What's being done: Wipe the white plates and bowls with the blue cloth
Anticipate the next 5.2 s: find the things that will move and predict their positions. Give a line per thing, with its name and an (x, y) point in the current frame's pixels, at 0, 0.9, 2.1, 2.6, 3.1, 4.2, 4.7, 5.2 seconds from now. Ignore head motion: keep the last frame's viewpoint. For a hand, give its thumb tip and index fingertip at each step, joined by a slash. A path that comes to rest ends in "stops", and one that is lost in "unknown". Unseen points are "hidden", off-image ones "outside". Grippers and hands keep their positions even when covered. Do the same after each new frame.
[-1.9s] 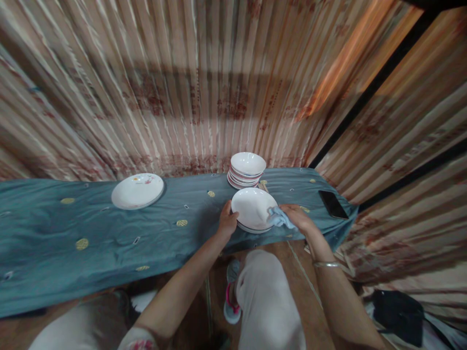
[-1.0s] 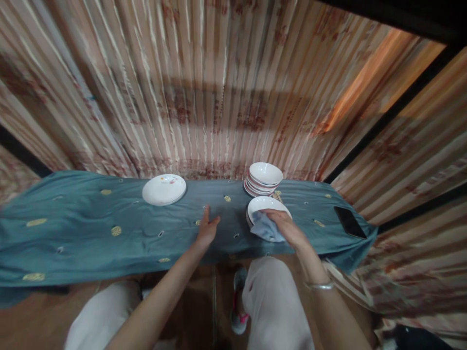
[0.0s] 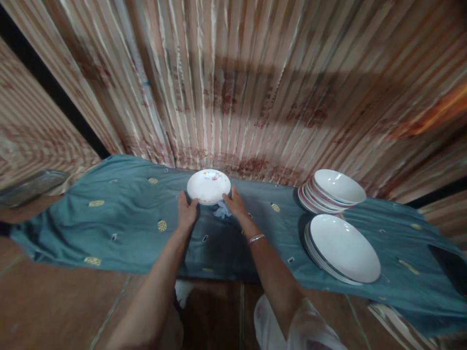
light blue cloth: (222, 210) (216, 206) (269, 256) (284, 246) (252, 227) (240, 211) (228, 209) (221, 222)
white floral plate: (209, 186) (208, 183) (245, 222) (251, 229) stops
left hand: (196, 199)/(183, 192) (201, 199)/(194, 186) (232, 235)/(226, 215) (236, 239)/(228, 216) (234, 239)/(226, 217) (233, 239)/(226, 219) (231, 239)/(224, 217) (230, 239)/(218, 213)
right hand: (222, 195)/(229, 186) (219, 193)/(227, 178) (266, 236)/(262, 226) (278, 223)/(272, 228) (259, 218)/(255, 212) (246, 217)/(242, 209) (230, 220)/(227, 208) (226, 230)/(220, 226)

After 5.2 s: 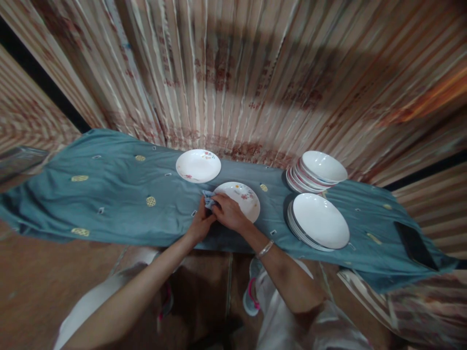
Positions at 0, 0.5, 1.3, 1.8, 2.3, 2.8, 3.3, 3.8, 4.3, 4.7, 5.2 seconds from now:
light blue cloth: (209, 199) (213, 212) (232, 228) (246, 225) (250, 207) (247, 195) (241, 188) (231, 186) (221, 184) (214, 193) (210, 197)
left hand: (217, 214)/(207, 192) (221, 218)/(212, 193) (217, 214)/(211, 194) (216, 214)/(210, 194) (216, 214)/(211, 195) (217, 214)/(214, 195) (217, 214)/(214, 195) (217, 215)/(214, 196) (217, 216)/(216, 195) (216, 215)/(209, 193) (216, 211)/(208, 191)
right hand: (213, 206)/(208, 203) (219, 214)/(218, 220) (239, 228)/(231, 228) (251, 224)/(243, 227) (257, 209)/(250, 212) (253, 197)/(246, 200) (246, 191)/(240, 192) unknown

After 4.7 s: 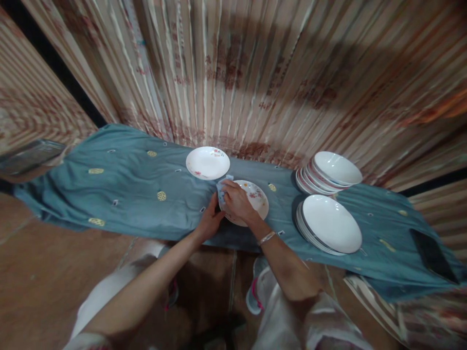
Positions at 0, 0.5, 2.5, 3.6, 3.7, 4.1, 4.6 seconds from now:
light blue cloth: (223, 190) (219, 193) (254, 209) (247, 190) (244, 190) (235, 192) (228, 200)
right hand: (227, 194)/(218, 194) (224, 200)/(216, 201) (255, 211)/(252, 214) (248, 194)/(243, 193) (246, 193)/(241, 193) (237, 192)/(232, 194) (232, 204)/(225, 205)

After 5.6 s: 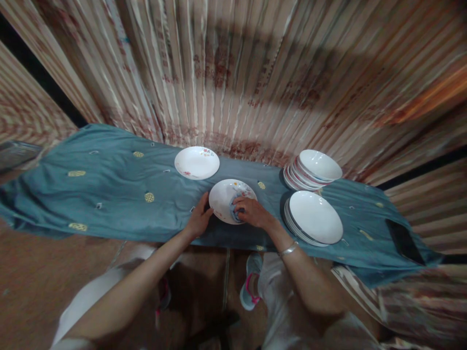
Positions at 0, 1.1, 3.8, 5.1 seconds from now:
light blue cloth: (236, 210) (232, 196) (239, 190) (215, 206)
right hand: (239, 213)/(233, 216) (235, 200)/(227, 200) (240, 195)/(235, 195) (217, 207)/(213, 210)

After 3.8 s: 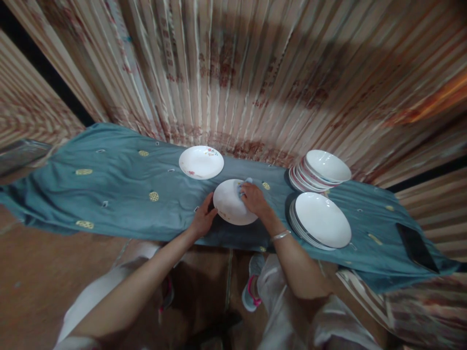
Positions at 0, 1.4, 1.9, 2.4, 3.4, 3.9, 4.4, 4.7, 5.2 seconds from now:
light blue cloth: (243, 190) (219, 206) hidden hidden (270, 179) (247, 182) (240, 174) (248, 172) (235, 173)
white floral plate: (237, 202) (238, 202) (238, 201) (236, 201) (239, 188) (240, 193) (233, 196) (231, 195) (228, 195)
left hand: (217, 209)/(217, 191) (216, 201)/(218, 193) (218, 201)/(217, 191) (225, 227)/(233, 214) (233, 197)/(236, 196) (232, 194)/(231, 193) (222, 188)/(225, 192) (218, 187)/(221, 191) (216, 186)/(220, 188)
right hand: (245, 195)/(239, 195) (221, 207)/(217, 210) unknown

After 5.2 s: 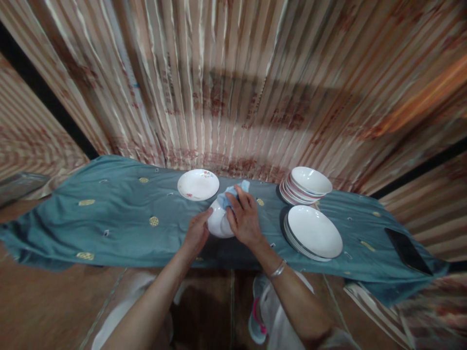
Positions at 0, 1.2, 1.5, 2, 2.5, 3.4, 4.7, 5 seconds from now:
light blue cloth: (231, 194) (245, 199) (248, 197) (246, 198) (234, 195) (232, 196) (242, 205) (244, 210)
left hand: (215, 208)/(218, 209) (208, 206)/(212, 206) (214, 208)/(219, 208) (214, 205)/(213, 206) (214, 206)/(212, 207) (218, 208)/(217, 210) (206, 211)/(210, 208) (207, 213)/(212, 208)
right hand: (229, 209)/(225, 195) (245, 207)/(246, 193) (248, 205)/(248, 190) (245, 206)/(244, 191) (233, 211)/(227, 195) (234, 209)/(227, 193) (246, 212)/(242, 202) (249, 218)/(243, 208)

